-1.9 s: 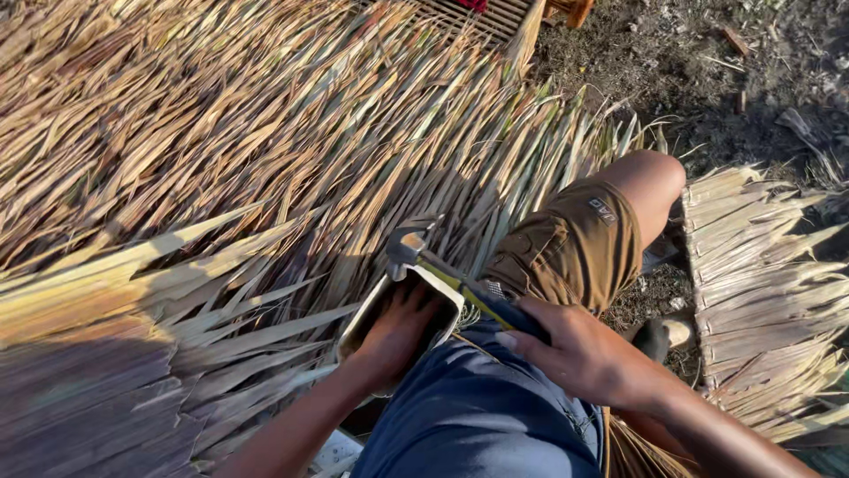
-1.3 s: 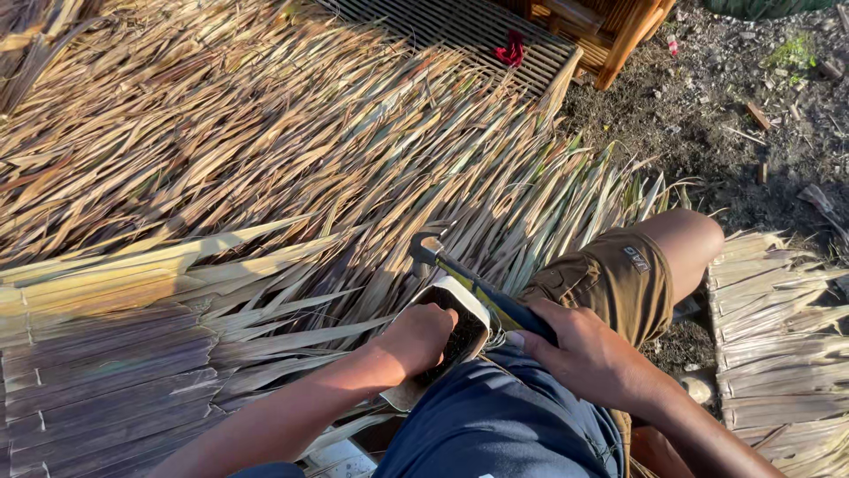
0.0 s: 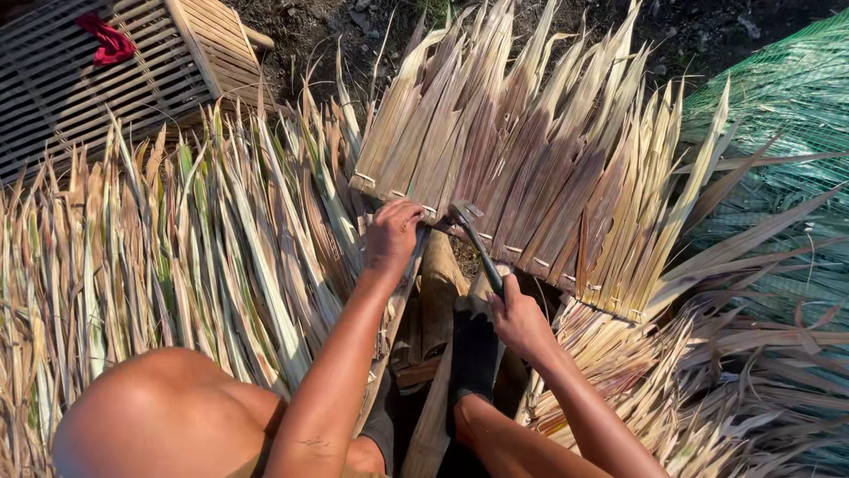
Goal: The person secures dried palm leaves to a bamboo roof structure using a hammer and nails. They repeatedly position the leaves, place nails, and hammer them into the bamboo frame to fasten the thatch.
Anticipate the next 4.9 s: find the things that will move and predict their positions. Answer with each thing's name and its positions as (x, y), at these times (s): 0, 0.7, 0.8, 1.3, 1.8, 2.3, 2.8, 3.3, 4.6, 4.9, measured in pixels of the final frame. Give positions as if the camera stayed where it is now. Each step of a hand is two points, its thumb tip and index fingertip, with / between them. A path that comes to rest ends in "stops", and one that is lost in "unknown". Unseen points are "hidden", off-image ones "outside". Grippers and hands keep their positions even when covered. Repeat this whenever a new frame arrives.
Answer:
claw hammer with yellow and black handle: (478, 244) (460, 247) (458, 242) (483, 243) (486, 240) (486, 242) (482, 237) (479, 225) (470, 228) (389, 218)
dried palm leaf thatch panel: (524, 173) (512, 171) (512, 173) (514, 165) (521, 166) (522, 169) (520, 173) (516, 173) (521, 171) (515, 211)
left hand: (418, 222)/(421, 216) (425, 222)/(431, 220) (427, 219)/(431, 216) (401, 196)/(395, 204) (407, 185)/(401, 187) (406, 184)/(401, 186) (404, 192)/(393, 195) (402, 206)/(382, 211) (398, 197)/(397, 203) (340, 201)/(342, 193)
right hand: (492, 297)/(509, 296) (468, 283)/(479, 284) (468, 283)/(480, 290) (491, 288)/(496, 308) (490, 279)/(500, 304) (490, 277)/(502, 300) (494, 276)/(508, 298) (495, 279)/(506, 298) (479, 259)/(495, 277) (443, 283)/(482, 282)

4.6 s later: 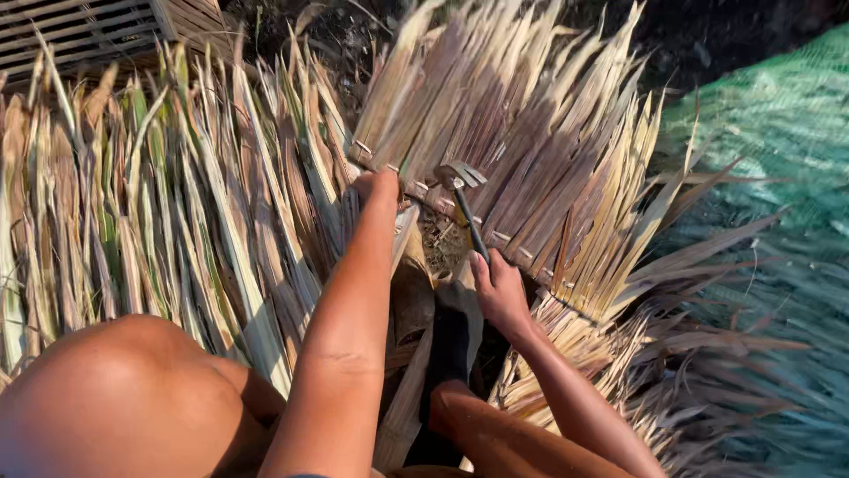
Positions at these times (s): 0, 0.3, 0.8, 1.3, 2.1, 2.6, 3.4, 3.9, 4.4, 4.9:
claw hammer with yellow and black handle: (467, 212) (409, 195) outside outside outside outside outside (545, 291) (617, 301) (587, 327)
dried palm leaf thatch panel: (511, 159) (514, 200) (514, 200) (514, 200) (514, 200) (514, 200) (514, 200) hidden hidden hidden
dried palm leaf thatch panel: hidden hidden outside outside outside outside (490, 274) (557, 196) (598, 179) (552, 178)
left hand: (381, 171)/(379, 177) (339, 168)/(341, 161) outside outside outside outside (508, 240)/(509, 222) (459, 254)/(460, 250) (499, 222)/(499, 217) (473, 227)/(472, 222)
right hand: (474, 245)/(486, 264) (462, 269)/(500, 271) outside outside outside outside (792, 454)/(795, 456) (526, 327)/(526, 341) (604, 341)/(592, 356) (570, 356)/(556, 371)

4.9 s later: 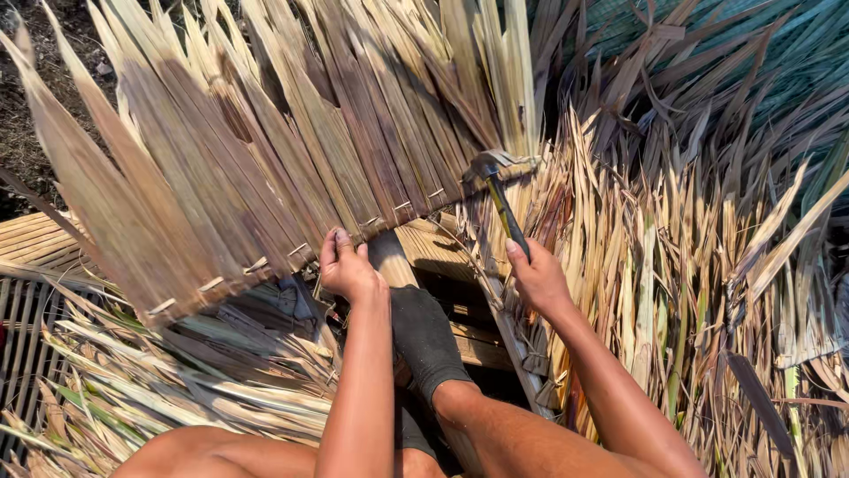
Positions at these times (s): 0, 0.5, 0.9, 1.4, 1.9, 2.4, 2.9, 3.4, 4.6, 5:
claw hammer with yellow and black handle: (503, 206) (504, 217) (506, 226) (523, 235) (507, 233) (506, 232) (506, 224) (532, 202) (474, 242) outside
dried palm leaf thatch panel: (305, 153) (328, 159) (338, 159) (335, 156) (330, 156) (331, 157) (332, 163) (321, 163) stops
left hand: (336, 234)/(333, 230) (353, 265)/(352, 261) (455, 208)/(461, 195) (461, 205)/(467, 203) (457, 210)/(463, 205) (436, 213)/(434, 216) (437, 216)/(426, 229) (436, 214)/(425, 226) (395, 264)/(400, 255) outside
right hand: (511, 246)/(517, 267) (512, 260)/(521, 278) (510, 266)/(521, 280) (521, 276)/(524, 291) (512, 277)/(514, 293) (510, 268)/(516, 282) (518, 266)/(525, 285) (537, 259)/(530, 270) (491, 286)/(504, 302) outside

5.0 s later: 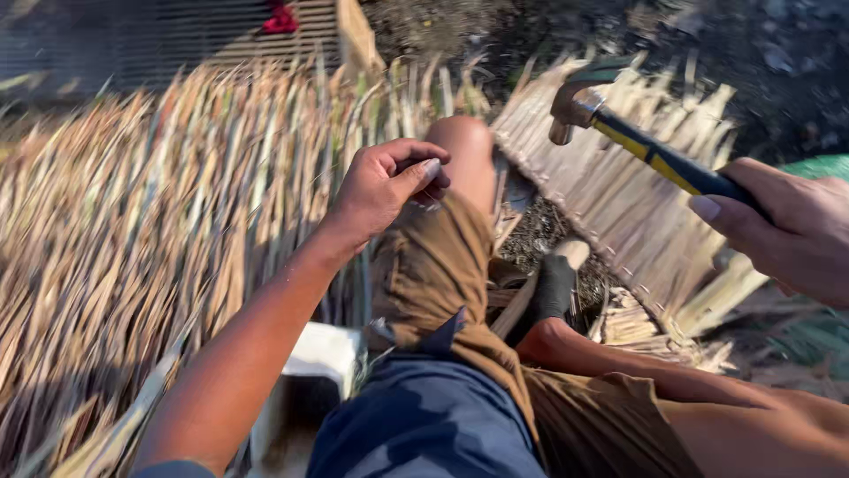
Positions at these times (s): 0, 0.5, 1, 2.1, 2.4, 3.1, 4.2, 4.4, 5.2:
claw hammer with yellow and black handle: (643, 149) (234, 437) (241, 435) (583, 202) (601, 192) (583, 206) (591, 183) (569, 198) (578, 213)
dried palm leaf thatch panel: (624, 193) (624, 193) (624, 193) (630, 173) (632, 174) (620, 151) (616, 166) (619, 169) (615, 178)
left hand: (434, 177)/(446, 173) (318, 414)/(316, 394) (310, 416)/(312, 398) (528, 172)/(527, 169) (543, 153)/(542, 148) (533, 164)/(539, 155) (538, 192)/(541, 190) (537, 190)/(543, 189) (514, 180)/(504, 179)
right hand: (697, 221)/(725, 232) (286, 447)/(313, 422) (291, 456)/(309, 417) (594, 229)/(601, 240) (607, 221)/(604, 231) (585, 235)/(593, 244) (590, 211)/(588, 223) (582, 223)/(582, 235) (580, 236)/(579, 258)

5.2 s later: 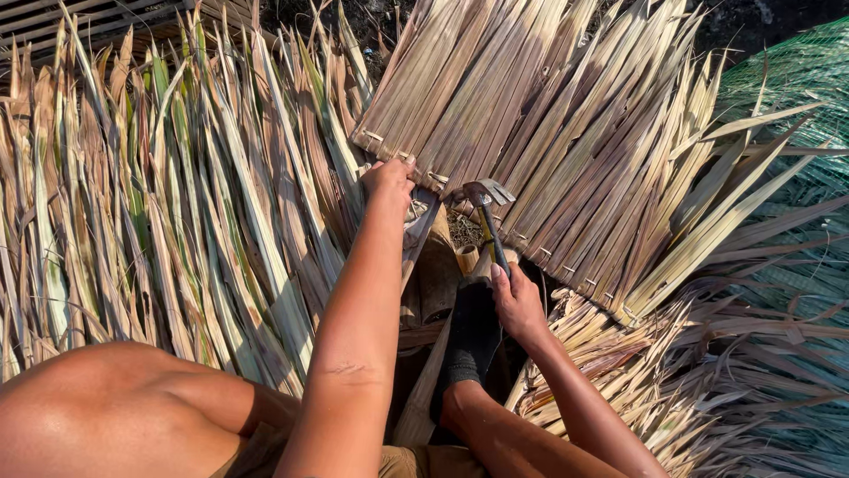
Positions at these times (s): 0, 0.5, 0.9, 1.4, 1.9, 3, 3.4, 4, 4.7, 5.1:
claw hammer with yellow and black handle: (490, 226) (491, 226) (489, 195) (510, 218) (464, 228) outside outside outside hidden hidden
dried palm leaf thatch panel: (537, 146) (531, 150) (542, 155) (533, 158) (532, 146) (507, 186) stops
left hand: (413, 162)/(399, 164) (415, 167)/(406, 176) (415, 172)/(392, 168) (412, 180)/(393, 178) (387, 168)/(388, 174) outside outside outside outside (94, 253)/(95, 254)
right hand: (495, 265)/(499, 285) (506, 270)/(511, 287) (497, 246)/(500, 260) (511, 257)/(508, 262) (482, 256)/(500, 271) outside outside outside unknown

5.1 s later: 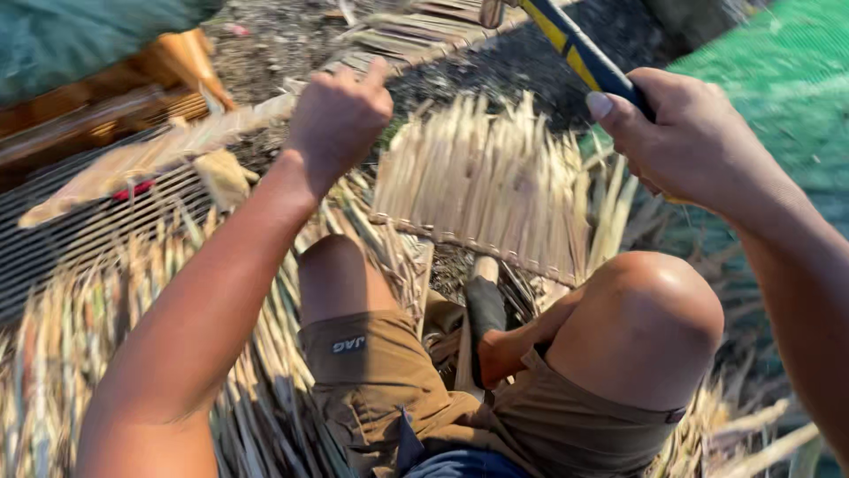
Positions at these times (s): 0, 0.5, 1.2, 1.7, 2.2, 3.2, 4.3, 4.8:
claw hammer with yellow and black handle: (564, 40) (600, 273) (580, 304) (577, 295) (609, 284) (588, 311) (574, 310) (575, 311)
dried palm leaf thatch panel: (272, 113) (495, 203) (503, 213) (518, 196) (549, 194) (548, 208) (532, 210) (523, 214)
left hand: (365, 114)/(362, 119) (488, 284)/(487, 276) (475, 284)/(474, 280) (464, 260)/(462, 259) (485, 244)/(483, 243) (551, 289)/(553, 287) (520, 286)/(510, 288) (520, 285)/(509, 288)
right hand: (593, 114)/(622, 145) (605, 302)/(605, 318) (583, 321)/(582, 338) (577, 319)/(576, 336) (604, 310)/(599, 327) (591, 333)/(582, 352) (573, 329)/(566, 346) (575, 333)/(566, 352)

